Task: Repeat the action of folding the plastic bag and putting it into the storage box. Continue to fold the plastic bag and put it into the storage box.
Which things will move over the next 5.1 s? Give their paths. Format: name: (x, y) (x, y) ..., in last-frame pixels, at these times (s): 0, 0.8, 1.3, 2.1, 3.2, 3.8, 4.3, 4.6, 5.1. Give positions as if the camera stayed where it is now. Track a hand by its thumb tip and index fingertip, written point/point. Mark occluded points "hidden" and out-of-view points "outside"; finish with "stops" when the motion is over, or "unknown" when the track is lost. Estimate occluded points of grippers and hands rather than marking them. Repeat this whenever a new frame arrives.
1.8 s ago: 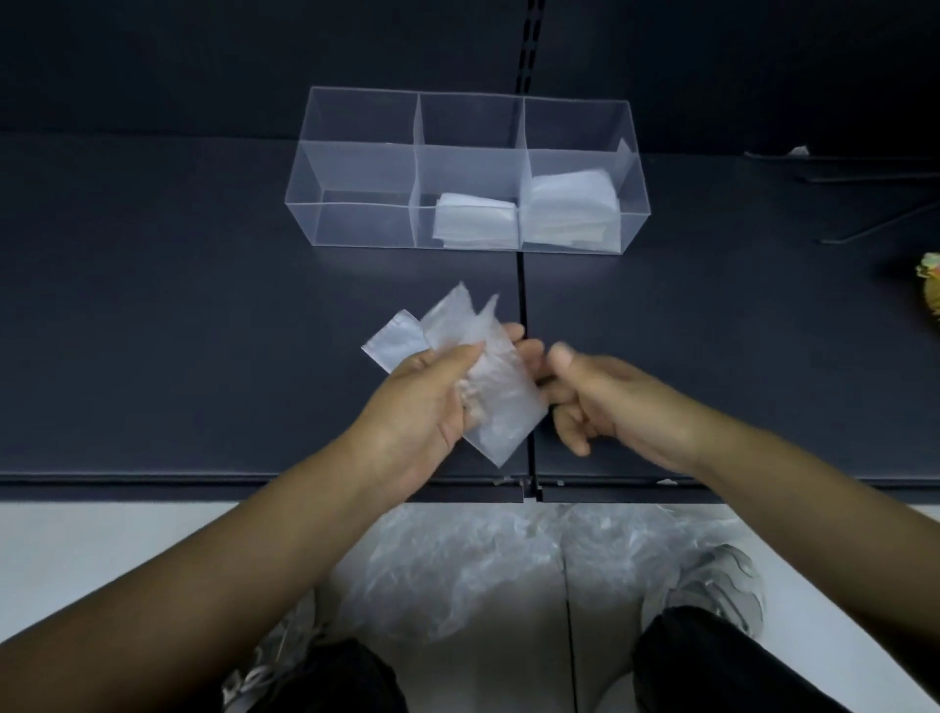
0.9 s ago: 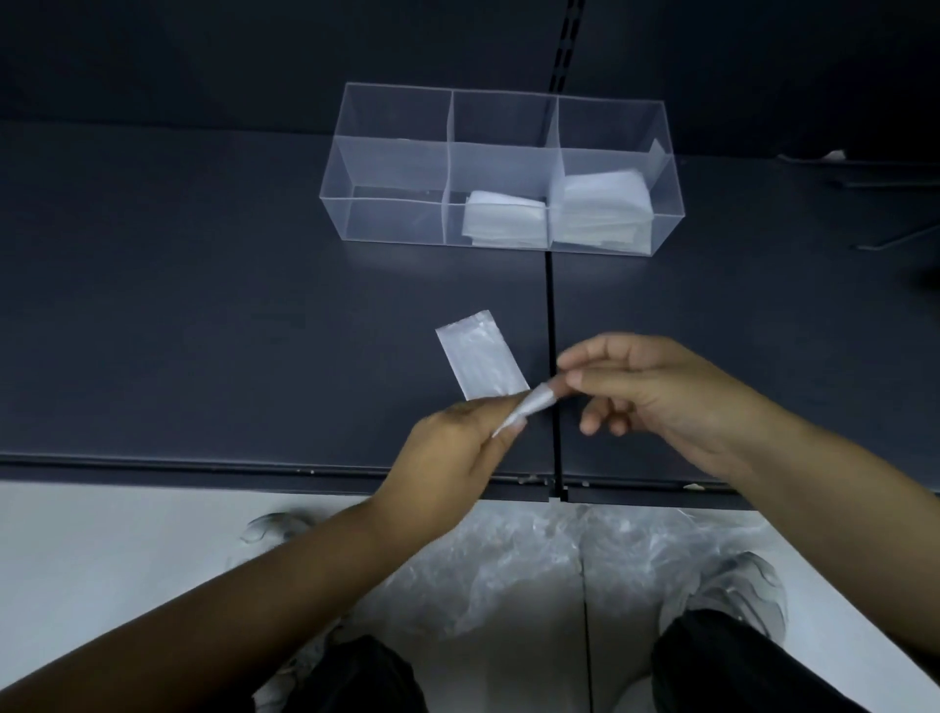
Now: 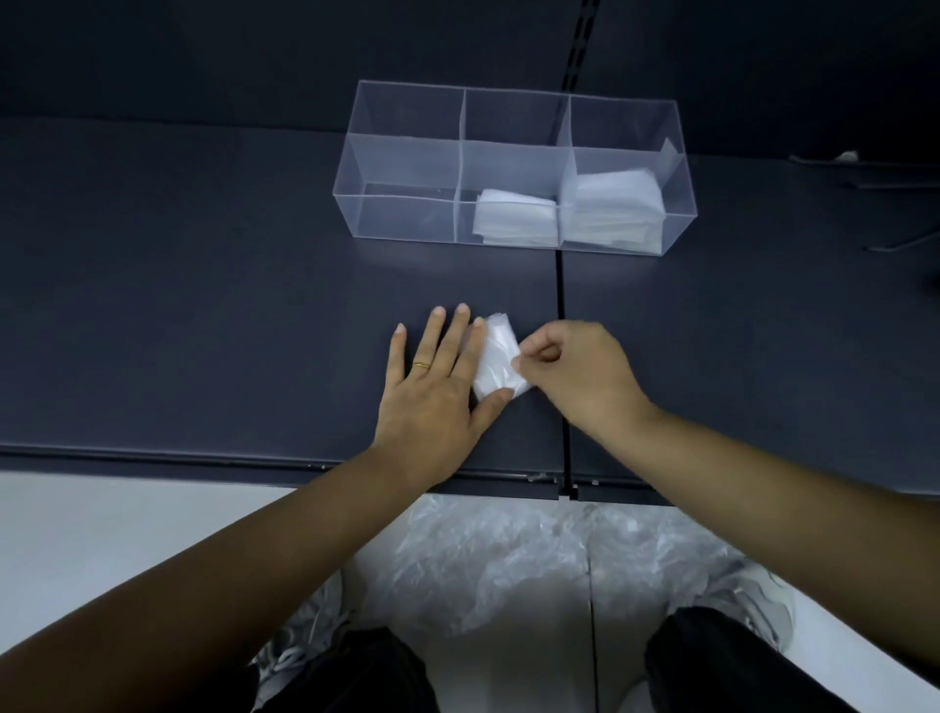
translucent plastic bag: (495, 357) (477, 357) (491, 344) (498, 178) (513, 197) stops
translucent plastic bag: (656, 551) (656, 551) (656, 551) (656, 551) (656, 551) (606, 427) (491, 349) (490, 358) (524, 321)
left hand: (504, 382)/(474, 313) (510, 389)/(430, 314) (492, 333)/(494, 320) (426, 307)/(427, 314) (469, 401)/(449, 339) (472, 323)/(540, 356) (413, 330)/(426, 333) (432, 345)/(452, 349) (375, 332)/(381, 354)
right hand: (513, 362)/(515, 358) (494, 359)/(507, 359) (502, 326)/(516, 293) (518, 174)/(543, 189) (643, 578)/(653, 506) (619, 351)/(622, 390) (643, 257)/(635, 287) (521, 362)/(540, 354) (636, 267)/(626, 290)

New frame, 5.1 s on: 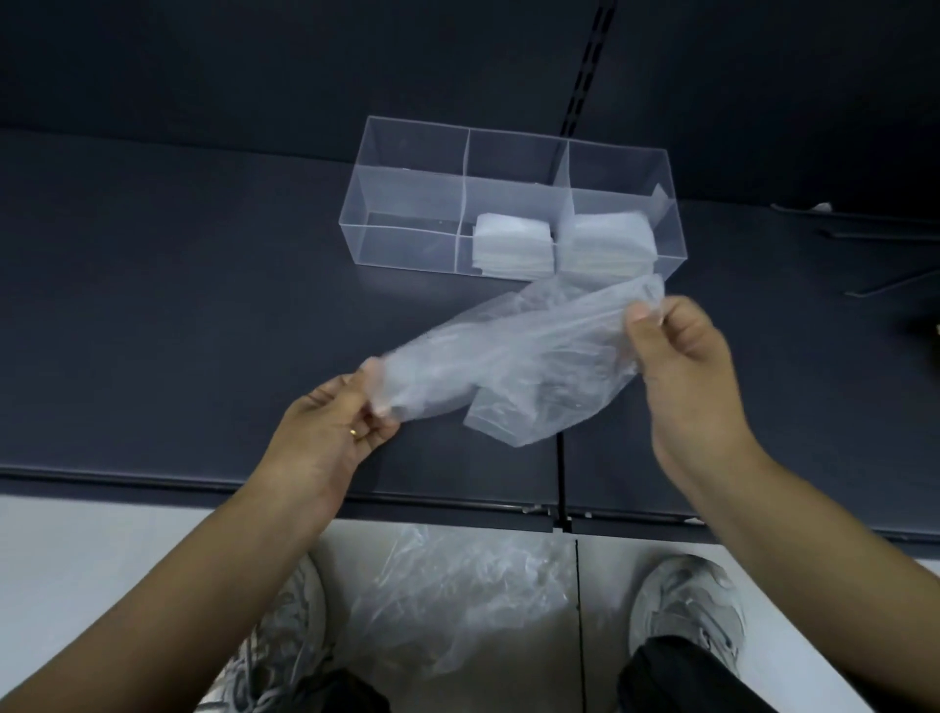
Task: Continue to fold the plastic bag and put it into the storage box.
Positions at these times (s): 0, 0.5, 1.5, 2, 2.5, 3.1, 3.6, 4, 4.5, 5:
translucent plastic bag: (526, 356) (505, 406) (472, 405) (457, 449) (350, 443) (401, 385) (419, 405) (435, 398) (448, 405) (457, 399)
left hand: (376, 360)/(382, 383) (440, 353)/(464, 361) (433, 287)/(430, 310) (377, 316)/(340, 305) (430, 256)/(424, 283) (336, 244)/(337, 273) (330, 284)/(332, 304) (345, 284)/(343, 299) (303, 375)/(290, 360) (404, 470)/(364, 407)
right hand: (631, 306)/(622, 328) (596, 301)/(599, 330) (571, 359)/(567, 373) (568, 307)/(588, 332) (543, 343)/(511, 329) (611, 338)/(622, 346) (635, 317)/(612, 356) (640, 320)/(642, 306) (593, 532)/(585, 428) (652, 453)/(682, 448)

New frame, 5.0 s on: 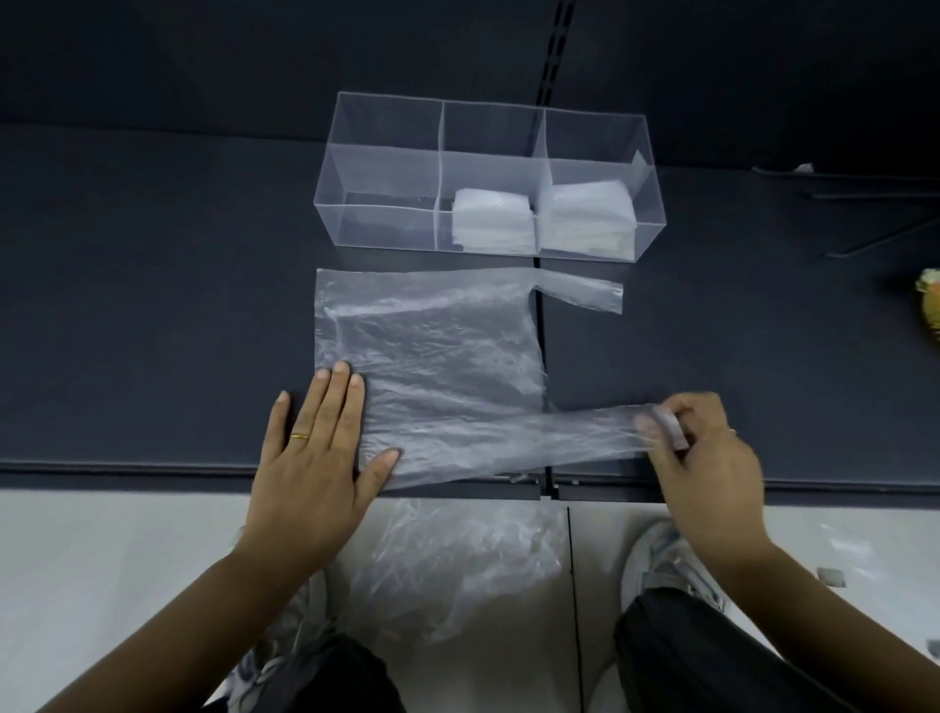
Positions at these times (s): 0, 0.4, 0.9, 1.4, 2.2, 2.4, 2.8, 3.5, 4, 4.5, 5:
translucent plastic bag: (441, 375) (446, 379) (467, 383) (444, 392) (442, 346) (447, 348) (454, 347) (440, 347) (450, 348) stops
left hand: (391, 447)/(351, 388) (374, 359)/(340, 304) (421, 373)/(392, 305) (375, 500)/(399, 469) (326, 307)/(325, 323) (337, 303)/(324, 339) (359, 310)/(360, 286) (440, 399)/(406, 327) (432, 414)/(395, 329) (451, 407)/(446, 366) (429, 393)/(434, 392)
right hand: (634, 419)/(664, 413) (573, 389)/(582, 311) (557, 324)/(588, 275) (445, 525)/(434, 468) (629, 315)/(616, 347) (613, 306)/(620, 342) (603, 303)/(623, 325) (453, 362)/(461, 300) (539, 388)/(538, 344) (540, 370)/(541, 381) (498, 380)/(492, 371)

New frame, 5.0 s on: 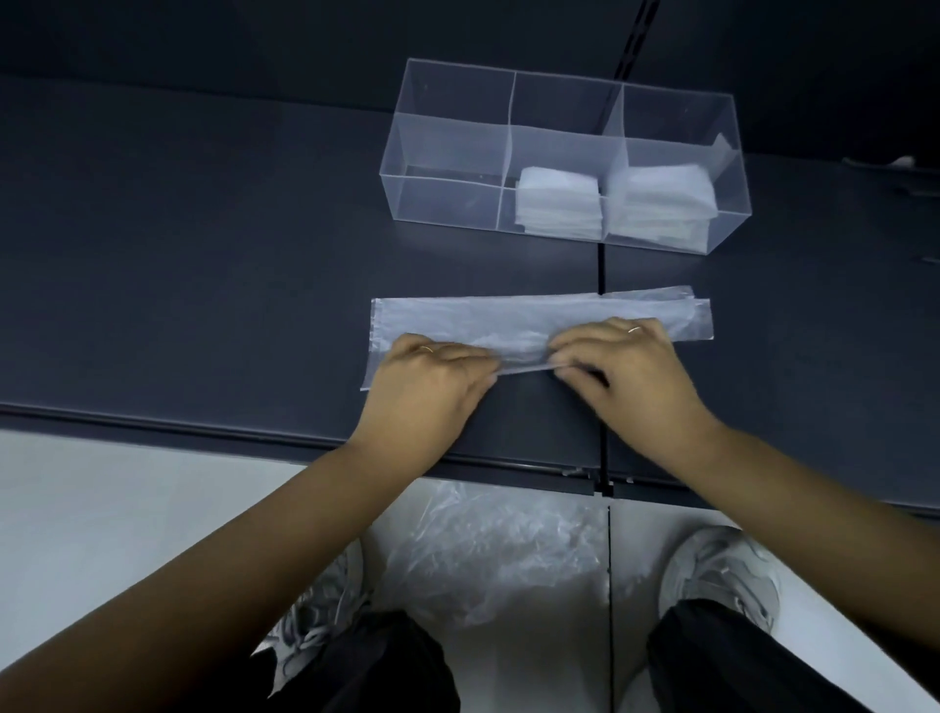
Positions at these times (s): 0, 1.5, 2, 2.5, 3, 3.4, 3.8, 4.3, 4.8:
translucent plastic bag: (517, 329) (534, 319) (543, 322) (559, 375) (511, 364) (516, 378) (515, 369) (512, 352) (516, 348)
left hand: (486, 377)/(489, 376) (501, 383)/(475, 318) (486, 367)/(470, 300) (652, 438)/(684, 410) (489, 324)/(506, 325) (477, 327)/(490, 298) (535, 447)/(542, 396) (497, 325)/(506, 354) (514, 368)/(498, 309)
right hand: (556, 369)/(550, 358) (671, 321)/(679, 272) (686, 341)/(700, 340) (727, 383)/(690, 392) (557, 400)/(555, 393) (556, 403)/(563, 391) (571, 398)/(567, 387) (522, 367)/(534, 369) (521, 343)/(529, 351)

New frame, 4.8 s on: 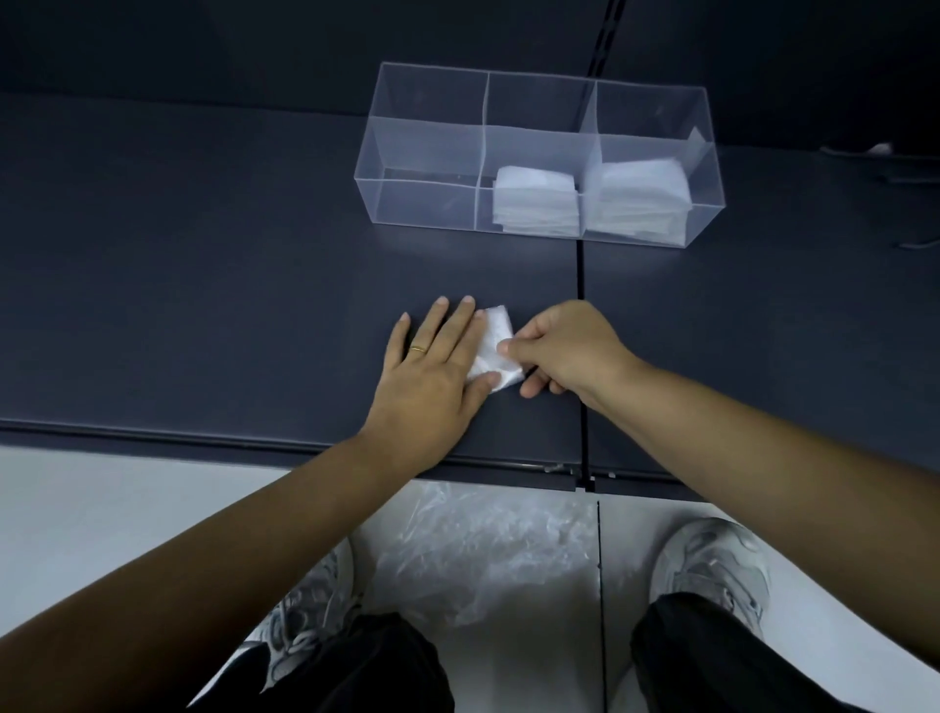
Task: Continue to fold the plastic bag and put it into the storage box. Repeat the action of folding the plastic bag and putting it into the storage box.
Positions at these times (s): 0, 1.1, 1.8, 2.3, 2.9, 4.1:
translucent plastic bag: (493, 347) (486, 344) (556, 176) (536, 172) (525, 175) (525, 175)
translucent plastic bag: (483, 548) (483, 548) (483, 548) (483, 548) (483, 548) (536, 386)
left hand: (494, 367)/(477, 308) (514, 387)/(442, 299) (436, 306)/(442, 312) (495, 388)/(474, 334) (495, 388)/(477, 325) (433, 345)/(433, 370)
right hand: (500, 342)/(509, 349) (496, 352)/(514, 336) (584, 167)/(594, 177) (574, 145)/(585, 152) (521, 387)/(521, 382) (645, 270)/(657, 276)

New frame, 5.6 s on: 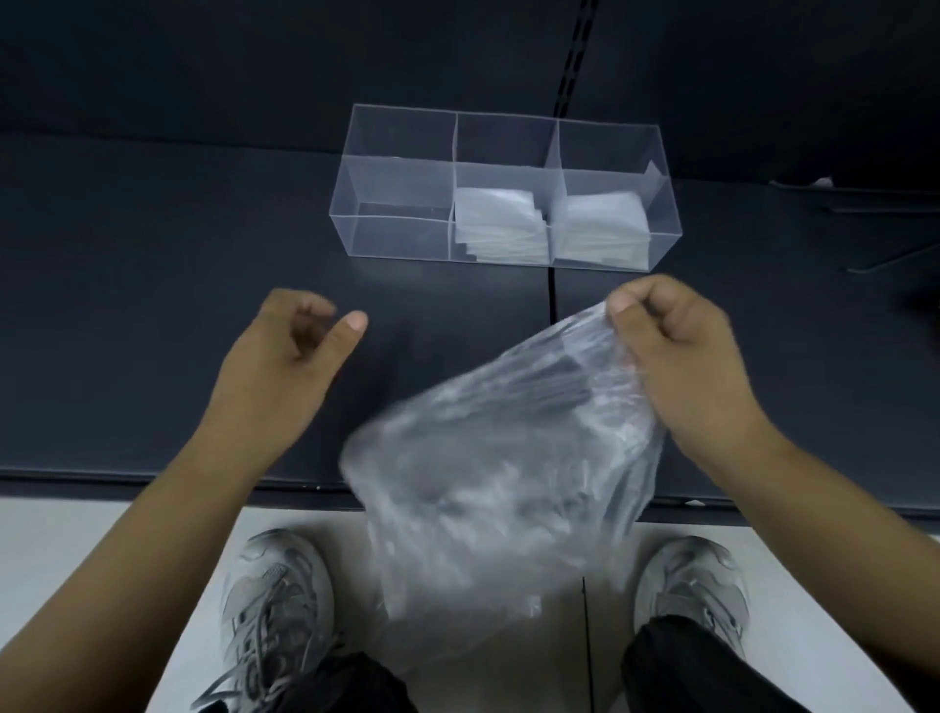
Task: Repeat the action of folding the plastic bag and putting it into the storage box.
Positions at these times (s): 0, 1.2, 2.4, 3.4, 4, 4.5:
translucent plastic bag: (507, 463) (414, 422) (432, 359) (473, 373) (482, 381) (478, 389)
left hand: (364, 311)/(342, 315) (319, 313)/(328, 328) (339, 418)/(343, 424) (413, 408)/(401, 370) (452, 376)/(414, 310) (445, 536)/(440, 452)
right hand: (610, 294)/(601, 315) (620, 336)/(637, 370) (628, 376)/(626, 392) (475, 428)/(462, 372) (515, 350)/(533, 290) (495, 504)/(501, 421)

